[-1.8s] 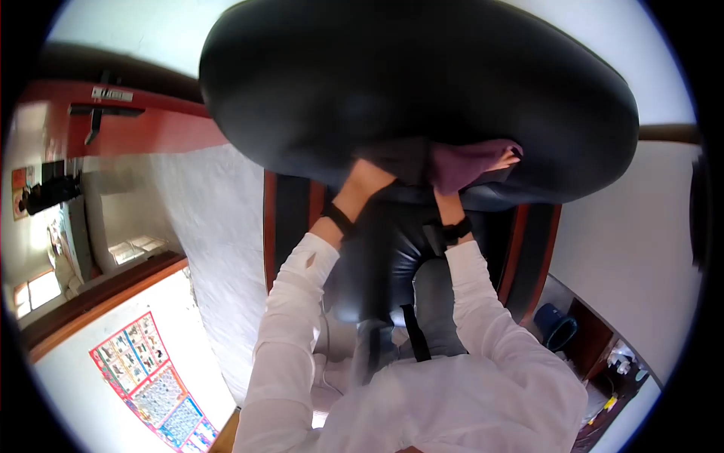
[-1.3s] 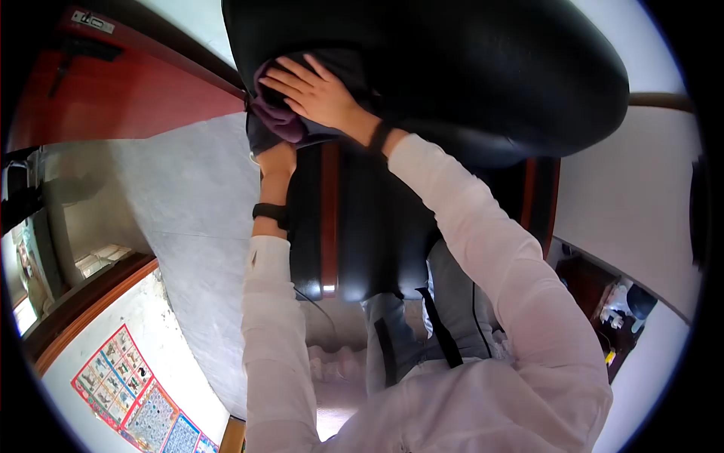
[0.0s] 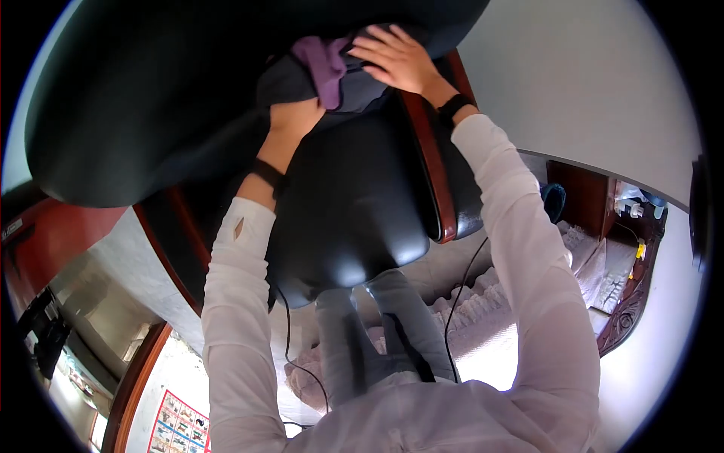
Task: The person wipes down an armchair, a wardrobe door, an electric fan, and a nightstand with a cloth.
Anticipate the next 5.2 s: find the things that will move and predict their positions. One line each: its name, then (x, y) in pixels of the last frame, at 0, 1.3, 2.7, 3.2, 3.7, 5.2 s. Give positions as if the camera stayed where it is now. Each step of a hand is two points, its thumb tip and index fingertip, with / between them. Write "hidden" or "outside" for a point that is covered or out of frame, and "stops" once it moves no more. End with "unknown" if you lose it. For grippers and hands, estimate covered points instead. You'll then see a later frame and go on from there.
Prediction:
dark gray and purple cloth: (328, 75) (234, 152) (306, 164) (297, 177) (394, 222) (397, 261)
left hand: (324, 89)/(320, 58) (227, 178)/(211, 170) (313, 199)/(308, 187) (308, 205)/(298, 186) (389, 241)/(393, 231) (384, 284)/(393, 279)
right hand: (366, 67)/(348, 50) (234, 160)/(227, 132) (322, 173)/(323, 158) (322, 171)/(314, 158) (410, 234)/(411, 219) (411, 275)/(413, 269)

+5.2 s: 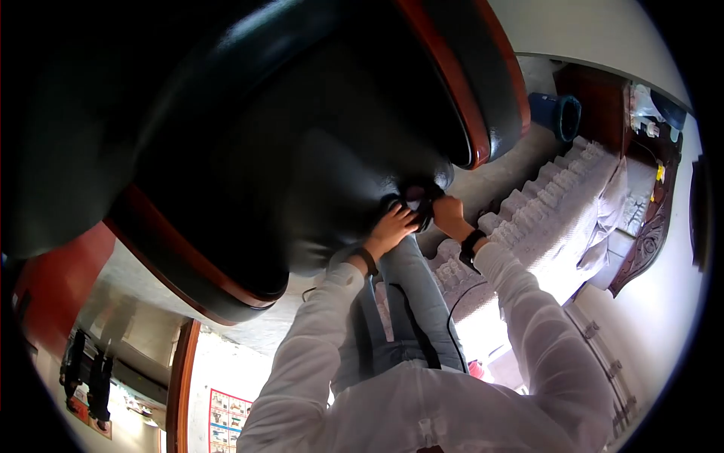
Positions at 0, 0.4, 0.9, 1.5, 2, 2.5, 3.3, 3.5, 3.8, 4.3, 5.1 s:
dark gray and purple cloth: (417, 199) (398, 160) (247, 172) (288, 256) (322, 176) (329, 178) (365, 175) (381, 163) (324, 181) (298, 209) (295, 202)
left hand: (407, 229)/(417, 222) (380, 189)/(387, 168) (247, 205)/(230, 201) (316, 270)/(303, 260) (386, 274)/(371, 262) (441, 350)/(442, 343) (454, 334)/(451, 321) (384, 236)/(368, 212) (334, 220)/(321, 204) (272, 219)/(274, 215) (322, 218)/(299, 202)
right hand: (436, 214)/(438, 206) (404, 150)/(405, 135) (211, 167)/(199, 156) (272, 255)/(260, 249) (310, 168)/(284, 157) (314, 161)/(287, 150) (363, 146)/(351, 123) (390, 140)/(391, 118) (296, 199)/(282, 186) (312, 386)/(317, 374) (319, 295)/(306, 273)

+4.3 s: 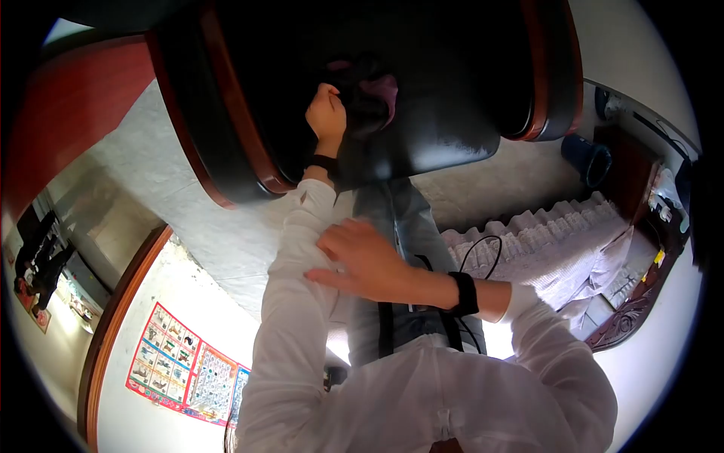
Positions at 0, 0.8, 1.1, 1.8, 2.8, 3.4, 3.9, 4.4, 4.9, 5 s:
dark gray and purple cloth: (362, 96) (367, 84) (366, 82) (485, 80) (487, 182) (403, 121) (319, 139) (465, 102) (384, 150) (333, 164)
left hand: (331, 95)/(335, 92) (383, 113)/(371, 86) (374, 91)/(372, 67) (470, 104)/(482, 90) (482, 188)/(487, 176) (391, 160)/(395, 136) (329, 163)/(319, 147) (468, 123)/(472, 111) (379, 170)/(377, 164) (331, 185)/(328, 179)
right hand: (316, 274)/(330, 259) (374, 157)/(372, 126) (382, 92)/(381, 67) (470, 106)/(476, 104) (500, 197)/(505, 190) (404, 150)/(420, 125) (325, 157)/(315, 136) (466, 124)/(473, 106) (381, 172)/(383, 149) (341, 181)/(335, 163)

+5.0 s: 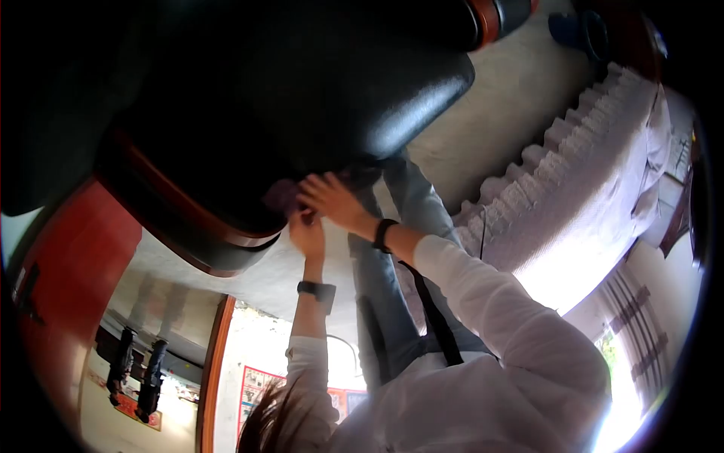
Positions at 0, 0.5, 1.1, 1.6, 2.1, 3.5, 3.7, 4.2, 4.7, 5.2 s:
dark gray and purple cloth: (303, 193) (349, 70) (381, 141) (326, 240) (481, 322) hidden hidden hidden hidden hidden
left hand: (315, 212)/(308, 208) (374, 85)/(370, 77) (384, 171)/(382, 170) (322, 252)/(314, 239) (460, 311)/(481, 269) unknown
right hand: (319, 205)/(302, 191) (382, 81)/(364, 56) (358, 165)/(393, 147) (333, 256)/(329, 232) (488, 368)/(498, 353) unknown

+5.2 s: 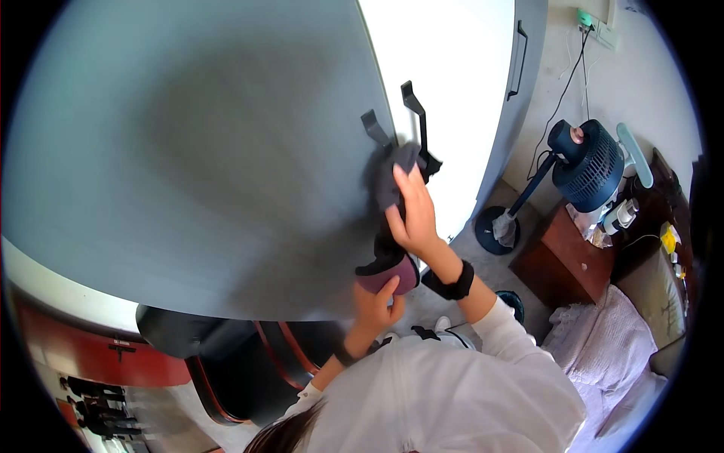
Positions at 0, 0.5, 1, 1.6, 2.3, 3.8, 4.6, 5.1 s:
dark gray and purple cloth: (393, 221) (382, 218) (379, 212) (388, 173) (388, 174) (384, 186) (403, 155) (415, 158)
left hand: (395, 288)/(396, 274) (382, 276)/(374, 260) (374, 287)/(366, 268) (397, 236)/(388, 216) (395, 245)/(384, 225) (390, 233)/(373, 204) (423, 224)/(406, 202) (429, 236)/(409, 211)
right hand: (390, 205)/(390, 168) (391, 201)/(378, 168) (386, 174)/(402, 122) (389, 167)/(399, 115) (398, 165)/(397, 114) (390, 191)/(392, 149) (416, 133)/(412, 87) (426, 126)/(426, 90)

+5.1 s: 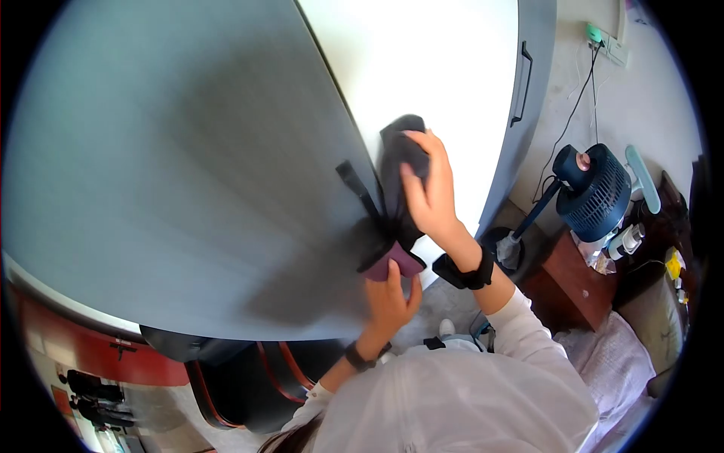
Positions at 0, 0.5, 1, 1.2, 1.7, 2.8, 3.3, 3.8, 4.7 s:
dark gray and purple cloth: (398, 202) (367, 142) (384, 200) (385, 176) (382, 193) (359, 155) (254, 192) (289, 139) (130, 183)
left hand: (413, 276)/(392, 254) (409, 256)/(369, 230) (424, 287)/(399, 264) (421, 283)/(394, 257) (403, 276)/(375, 254) (389, 254)/(355, 224) (393, 242)/(342, 219) (389, 244)/(341, 218) (342, 257)/(278, 249)
right hand: (409, 171)/(409, 134) (329, 88)/(317, 15) (379, 180)/(357, 130) (367, 142)/(340, 84) (386, 184)/(361, 143) (320, 154)/(314, 84) (216, 253)/(165, 269) (226, 138)/(145, 114) (76, 238)/(38, 234)

